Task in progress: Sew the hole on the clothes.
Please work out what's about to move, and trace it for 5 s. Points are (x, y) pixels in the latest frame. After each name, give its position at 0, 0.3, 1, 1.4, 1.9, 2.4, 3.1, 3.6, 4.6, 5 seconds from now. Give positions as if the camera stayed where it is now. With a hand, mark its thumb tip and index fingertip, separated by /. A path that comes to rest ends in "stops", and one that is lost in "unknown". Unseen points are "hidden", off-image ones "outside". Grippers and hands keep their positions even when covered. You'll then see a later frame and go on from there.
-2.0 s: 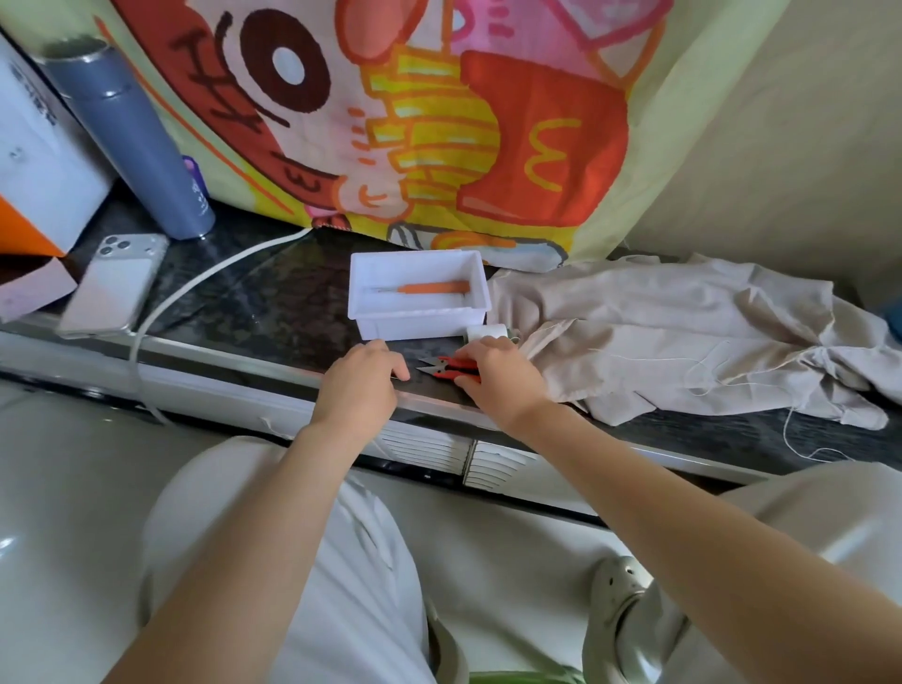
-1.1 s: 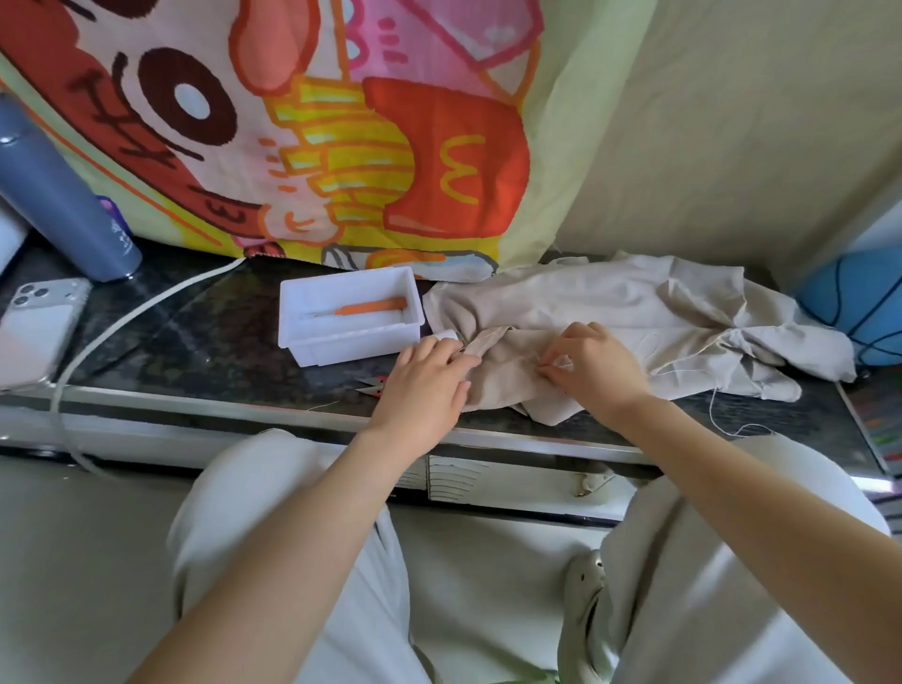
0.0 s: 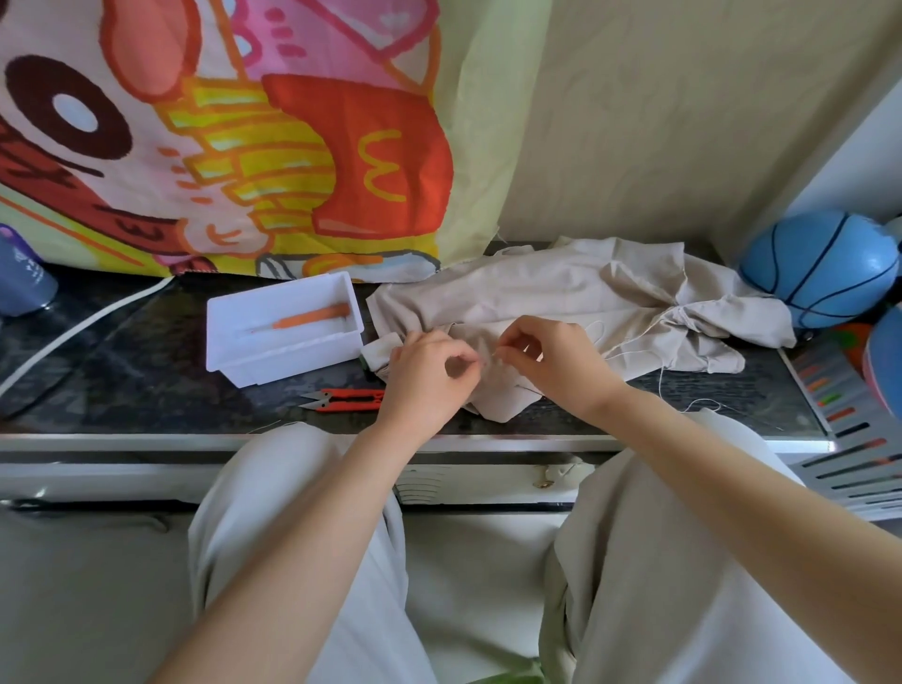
needle with white thread: (493, 358) (496, 358) (492, 351) (491, 338) (496, 339) (479, 336) (483, 335) (506, 351) (528, 378) (530, 357)
left hand: (480, 358)/(484, 364) (482, 367)/(491, 346) (469, 341)/(471, 347) (482, 340)/(494, 328) (475, 340)/(481, 351) (474, 332)/(487, 328) (488, 336)/(500, 346) (490, 344)/(504, 364) (493, 360)/(496, 351) (540, 361)/(538, 360)
right hand: (500, 349)/(499, 353) (507, 359)/(498, 356) (509, 349)/(501, 356) (500, 339)/(497, 350) (515, 320)/(511, 329) (484, 341)/(480, 348) (487, 324)/(482, 329) (521, 335)/(518, 343) (519, 371)/(513, 381) (521, 347)/(518, 354)

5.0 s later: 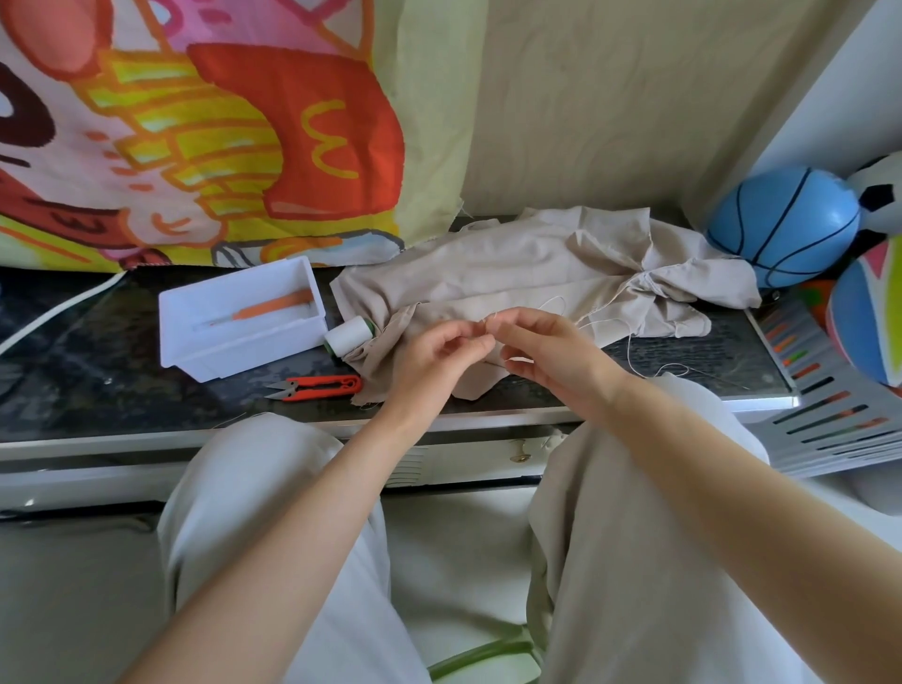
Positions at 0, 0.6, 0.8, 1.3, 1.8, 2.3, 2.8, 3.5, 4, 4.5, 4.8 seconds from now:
needle with white thread: (488, 331) (479, 331) (475, 332) (480, 331) (482, 331) (476, 332) (475, 327) (478, 324) (488, 337) (521, 384) (540, 385)
left hand: (500, 334)/(502, 335) (474, 331)/(487, 337) (466, 326)/(473, 341) (473, 337)/(487, 335) (479, 336)/(492, 329) (475, 331)/(484, 333) (459, 325)/(467, 334) (469, 326)/(477, 318) (470, 343)/(474, 349) (487, 385)/(488, 388) (482, 365)/(483, 344)
right hand: (484, 322)/(479, 330) (481, 328)/(481, 333) (482, 328)/(479, 333) (483, 331)/(481, 335) (484, 329)/(485, 335) (481, 328)/(479, 334) (489, 318)/(484, 323) (487, 320)/(484, 326) (511, 319)/(506, 330) (571, 343)/(559, 318) (576, 344)/(530, 303)

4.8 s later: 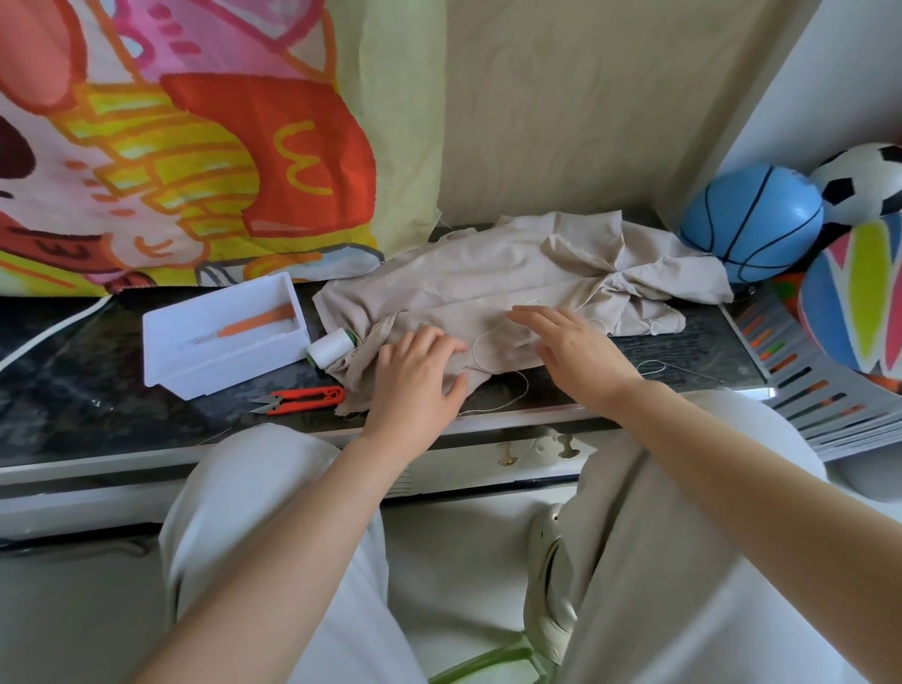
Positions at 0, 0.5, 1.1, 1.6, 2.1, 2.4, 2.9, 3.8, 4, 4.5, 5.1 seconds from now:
beige garment: (514, 289) (514, 289) (521, 293) (515, 289) (526, 282) (531, 286) (522, 290) (490, 290) (479, 298) (502, 293) (525, 281)
white thread spool: (331, 348) (331, 348) (331, 348) (331, 348) (331, 348) (331, 348) (348, 346) (250, 379) stops
needle with white thread: (519, 388) (507, 369) (558, 363) (566, 390) stops
left hand: (462, 370)/(461, 350) (464, 357)/(462, 338) (439, 330)/(439, 338) (427, 325)/(430, 316) (469, 303)/(471, 311) (456, 312)/(449, 324) (362, 357)/(356, 329) (305, 347)/(329, 340) (406, 325)/(420, 313) (467, 326)/(477, 318) (546, 349)/(523, 327)
right hand: (553, 346)/(506, 308) (506, 333)/(503, 336) (566, 347)/(571, 337) (582, 302)/(570, 285) (584, 294)/(589, 291) (580, 320)/(591, 302) (461, 362)/(428, 344) (448, 357)/(421, 323) (521, 266)/(523, 238) (565, 268)/(563, 262) (582, 322)/(566, 318)

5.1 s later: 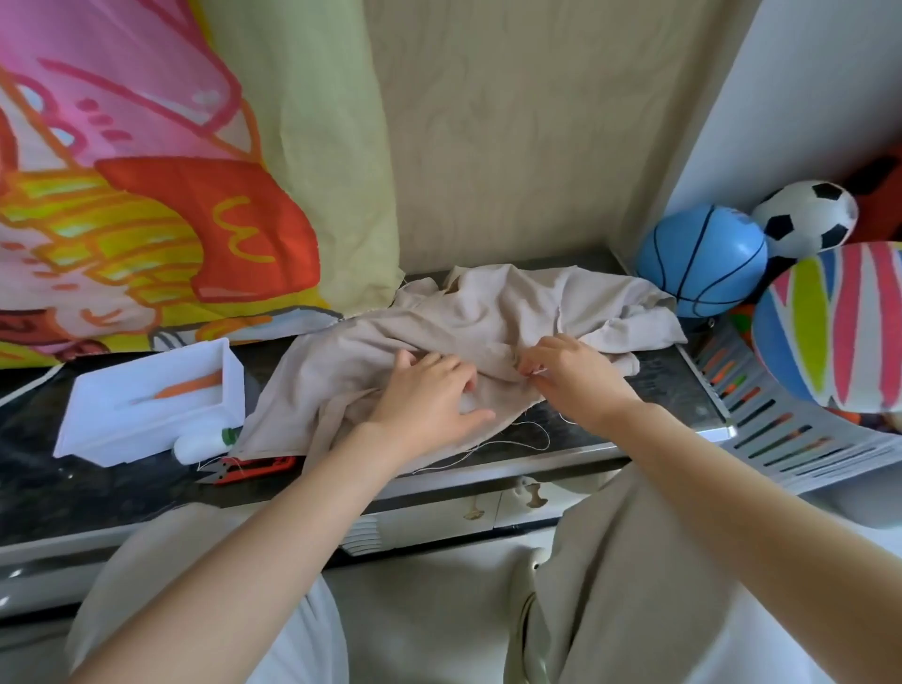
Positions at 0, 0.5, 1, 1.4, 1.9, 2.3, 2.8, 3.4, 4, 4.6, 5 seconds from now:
beige garment: (465, 338) (481, 342) (461, 357) (462, 359) (468, 355) (456, 353) (465, 353) (464, 349) (465, 347) (469, 336) (467, 348)
left hand: (497, 402)/(476, 379) (500, 380)/(486, 385) (457, 442)/(441, 428) (417, 419)/(434, 416) (473, 417)/(468, 369) (545, 389)/(538, 364) (545, 354)/(554, 355) (558, 360)/(550, 365) (557, 362)/(551, 364) (522, 372)/(511, 381) (540, 379)/(531, 367)
right hand: (535, 371)/(520, 367) (546, 379)/(527, 376) (558, 389)/(532, 384) (586, 383)/(546, 358) (597, 382)/(559, 344) (582, 361)/(571, 335) (600, 338)/(592, 322) (606, 339)/(599, 330) (567, 368)/(559, 343) (570, 373)/(568, 353) (536, 376)/(533, 370)

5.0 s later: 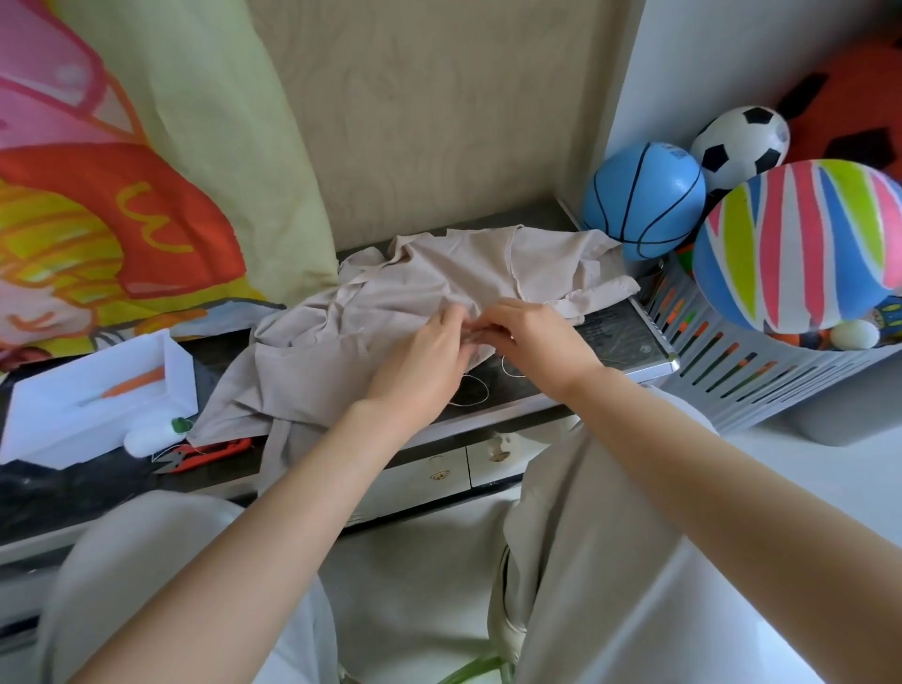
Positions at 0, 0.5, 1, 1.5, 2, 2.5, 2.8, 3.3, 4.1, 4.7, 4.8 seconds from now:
beige garment: (402, 310) (405, 319) (406, 324) (413, 322) (411, 319) (410, 319) (400, 321) (414, 318) (413, 317) (388, 321) (387, 321)
left hand: (475, 333)/(468, 322) (423, 417)/(395, 409) (301, 376)/(329, 371) (413, 456)/(383, 408) (331, 408)/(352, 393) (291, 378)/(301, 386) (307, 390)/(311, 394) (309, 379)/(325, 363) (264, 384)/(254, 393) (280, 389)/(265, 396) (273, 389)/(276, 392)
right hand: (474, 330)/(473, 326) (484, 324)/(489, 329) (487, 321)/(497, 327) (499, 321)/(500, 324) (495, 323)/(501, 329) (493, 322)/(494, 331) (435, 365)/(401, 324) (365, 382)/(376, 377) (386, 389)/(358, 378) (338, 382)/(355, 392) (337, 376)/(357, 380)

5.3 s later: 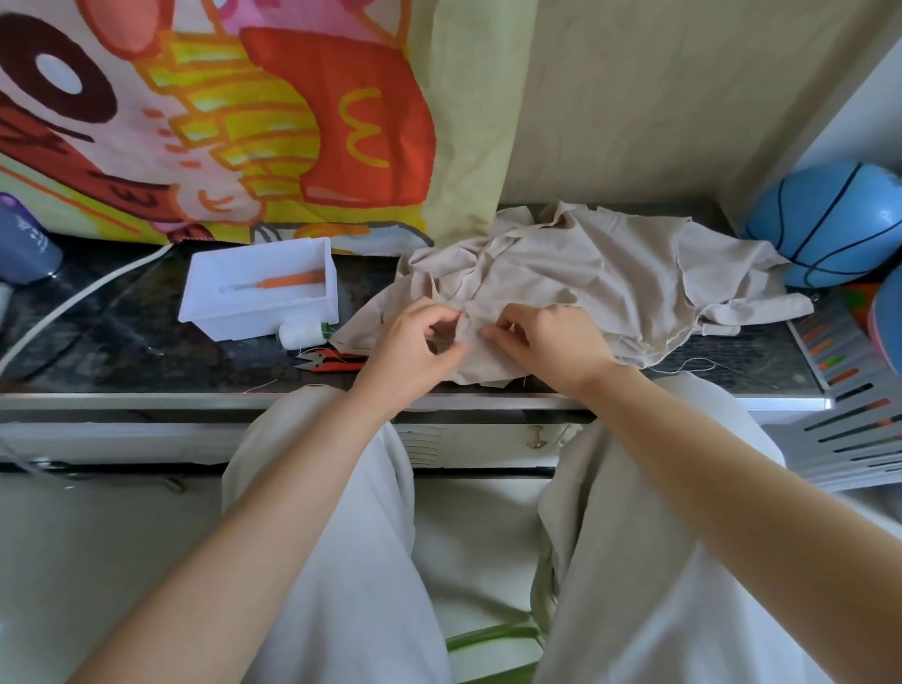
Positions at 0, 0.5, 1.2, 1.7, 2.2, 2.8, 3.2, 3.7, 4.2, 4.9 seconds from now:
beige garment: (564, 282) (563, 279) (563, 279) (566, 278) (571, 273) (589, 253) (578, 266) (578, 270) (569, 270) (570, 268)
left hand: (465, 342)/(468, 317) (446, 327)/(448, 331) (423, 312)/(421, 318) (406, 293)/(404, 282) (395, 287)/(397, 273) (370, 250)/(370, 249) (472, 306)/(470, 274) (456, 293)/(466, 303) (422, 299)/(424, 317) (540, 318)/(535, 318)
right hand: (487, 325)/(508, 331) (477, 348)/(486, 346) (484, 331)/(488, 331) (479, 319)/(480, 309) (490, 302)/(493, 310) (499, 255)/(499, 257) (498, 295)/(502, 291) (511, 320)/(526, 312) (555, 308)/(561, 315) (555, 314)/(559, 313)

